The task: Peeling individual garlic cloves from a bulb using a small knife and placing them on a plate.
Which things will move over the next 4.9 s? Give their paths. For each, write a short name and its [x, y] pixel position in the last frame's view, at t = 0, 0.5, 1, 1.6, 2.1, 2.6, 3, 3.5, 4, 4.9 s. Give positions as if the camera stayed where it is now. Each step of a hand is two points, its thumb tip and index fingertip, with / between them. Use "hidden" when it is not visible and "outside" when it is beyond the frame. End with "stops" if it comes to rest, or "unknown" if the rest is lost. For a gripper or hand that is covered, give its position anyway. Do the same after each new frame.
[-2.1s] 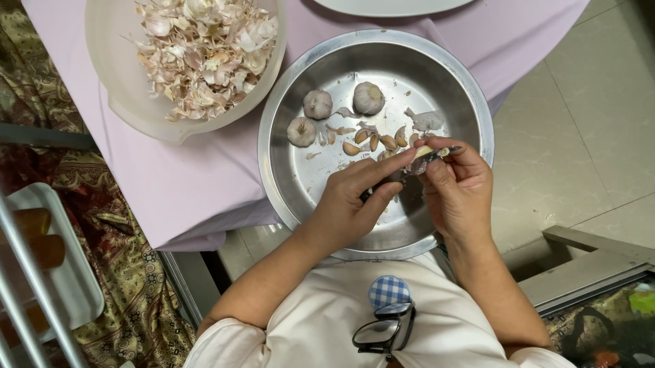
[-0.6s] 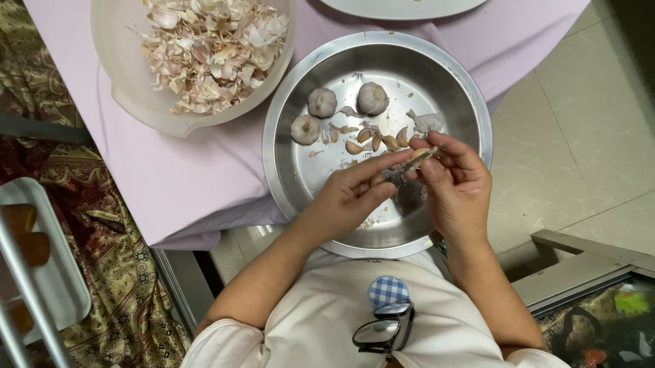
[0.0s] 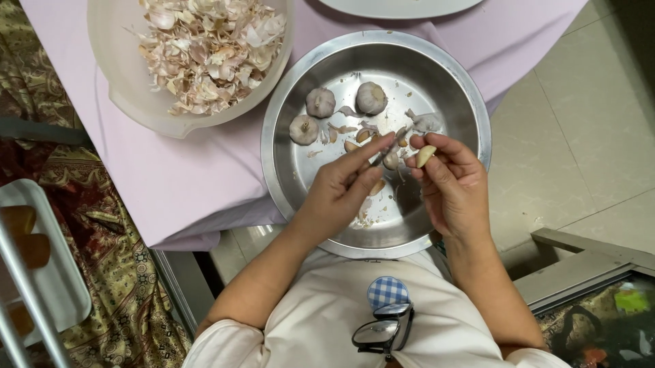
small knife with dark handle: [372, 163] [404, 180] [405, 172] [410, 172] [397, 167] [402, 169] [397, 169] [405, 177] [387, 171] [401, 175]
left hand: [378, 172]/[390, 137] [407, 186]/[425, 148] [405, 179]/[425, 150] [414, 179]/[431, 144] [403, 175]/[417, 136] [409, 173]/[425, 143] [403, 177]/[416, 139] [401, 186]/[416, 156] [393, 174]/[409, 141] [388, 179]/[414, 154]
right hand: [429, 160]/[432, 138] [431, 163]/[426, 138] [430, 162]/[426, 140] [432, 162]/[431, 136] [430, 159]/[425, 139] [426, 160]/[421, 137] [433, 158]/[422, 137] [427, 165]/[421, 140] [422, 163]/[420, 141] [418, 168]/[425, 139]

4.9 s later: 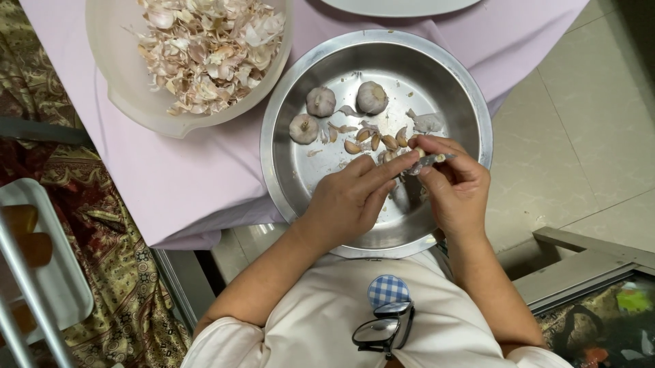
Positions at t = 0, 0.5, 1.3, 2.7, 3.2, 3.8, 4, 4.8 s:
small knife with dark handle: [400, 176] [394, 174] [370, 149] [356, 148] [395, 169] [402, 175] [404, 170] [357, 139]
plump garlic clove: [401, 136] [401, 136] [401, 136] [399, 146] [410, 145] [411, 155] [413, 155] [402, 165]
left hand: [388, 179]/[413, 154] [399, 179]/[419, 139] [366, 160]/[380, 136] [350, 153]/[363, 136] [400, 177]/[410, 137] [399, 182]/[416, 150] [397, 179]/[414, 151] [354, 148]/[363, 124]
right hand: [418, 167]/[425, 139] [419, 168]/[432, 128] [420, 161]/[416, 132] [402, 155]/[398, 142] [420, 142]/[411, 124] [415, 159]/[408, 137] [415, 156]/[409, 135] [410, 169]/[403, 146]

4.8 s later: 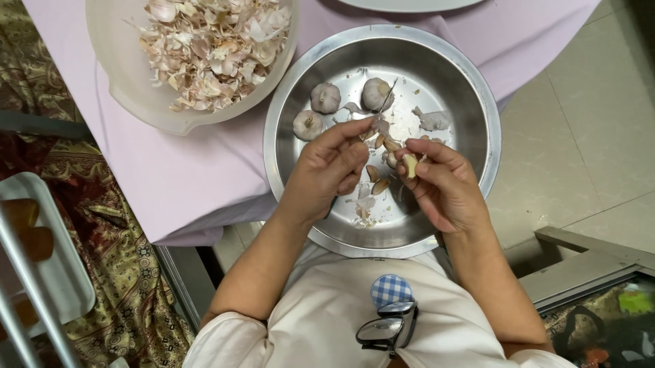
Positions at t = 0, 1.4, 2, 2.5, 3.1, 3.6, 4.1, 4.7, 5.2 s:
small knife with dark handle: [364, 138] [389, 166] [399, 172] [399, 170] [402, 166] [397, 166] [400, 166] [381, 155] [400, 163]
plump garlic clove: [409, 165] [412, 155] [419, 147] [416, 144] [416, 144] [413, 144] [417, 144] [430, 145] [421, 146]
left hand: [361, 148]/[371, 123] [383, 176]/[401, 152] [398, 179]/[413, 138] [401, 176]/[416, 137] [400, 172]/[416, 136] [392, 172]/[410, 144] [401, 172]/[417, 145] [383, 173]/[394, 143] [401, 172]/[406, 129]
right hand: [417, 169]/[411, 145] [421, 157]/[422, 144] [429, 154]/[430, 134] [422, 149]/[425, 129] [419, 150]/[424, 133] [416, 154]/[421, 137] [418, 156]/[421, 129] [425, 149]/[432, 134] [415, 157]/[424, 141]

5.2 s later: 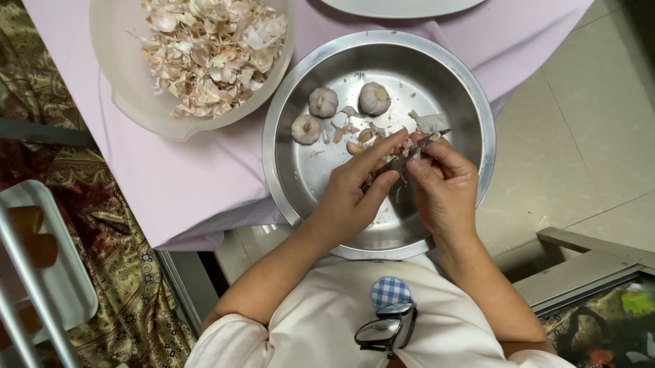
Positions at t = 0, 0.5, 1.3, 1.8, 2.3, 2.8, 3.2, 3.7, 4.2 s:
left hand: [395, 174]/[398, 131] [388, 167]/[402, 136] [398, 175]/[409, 136] [398, 171]/[414, 135] [386, 171]/[403, 142] [384, 175]/[399, 148] [397, 174]/[411, 133] stops
right hand: [410, 159]/[418, 144] [418, 156]/[419, 145] [420, 159]/[430, 144] [408, 168]/[434, 153] [419, 156]/[432, 142] [426, 151]/[426, 133] [425, 153]/[434, 137] [422, 156]/[433, 143] [417, 161]/[453, 124]

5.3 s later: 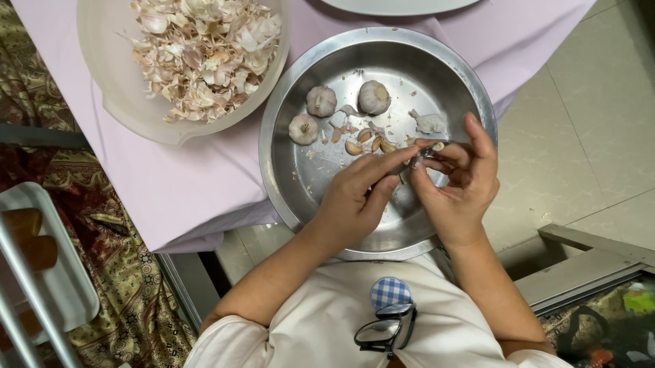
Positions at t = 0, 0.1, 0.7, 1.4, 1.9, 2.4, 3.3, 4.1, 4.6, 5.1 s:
small knife with dark handle: [397, 169] [393, 168] [369, 154] [399, 169] [392, 164] [394, 168] [395, 178] [358, 148] [366, 163] [400, 178]
left hand: [397, 173]/[417, 143] [398, 173]/[413, 142] [367, 166]/[377, 129] [391, 180]/[410, 147] [385, 176]/[402, 146] [395, 176]/[416, 142] [392, 185]/[414, 149] [356, 156]/[367, 117] [367, 166]/[374, 126] [400, 189]/[411, 153]
right hand: [420, 161]/[476, 121] [416, 162]/[468, 122] [423, 153]/[447, 126] [422, 159]/[438, 148] [424, 156]/[435, 143] [426, 156]/[432, 143] [423, 162]/[420, 139] [428, 154]/[415, 134] [416, 160]/[433, 133] [413, 166]/[481, 127]

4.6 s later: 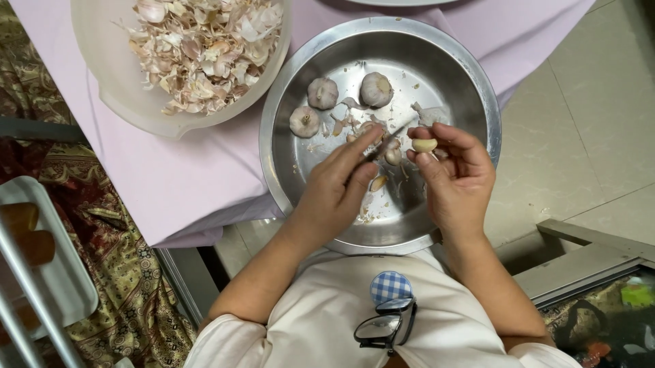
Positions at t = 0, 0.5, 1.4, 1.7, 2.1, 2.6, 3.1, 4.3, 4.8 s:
small knife with dark handle: [370, 157] [405, 173] [395, 168] [391, 169] [386, 166] [373, 164] [398, 175] stops
left hand: [371, 161]/[378, 120] [405, 184]/[417, 148] [396, 175]/[414, 142] [391, 174]/[407, 143] [386, 174]/[399, 139] [378, 173]/[385, 135] [399, 178]/[420, 140] [395, 182]/[420, 146] [392, 179]/[419, 150]
right hand: [419, 156]/[437, 128] [417, 162]/[487, 121] [413, 154]/[481, 116] [415, 159]/[480, 117] [420, 153]/[465, 109] [437, 146]/[433, 125] [428, 157]/[434, 136] [430, 159]/[429, 137] [429, 160]/[426, 140]

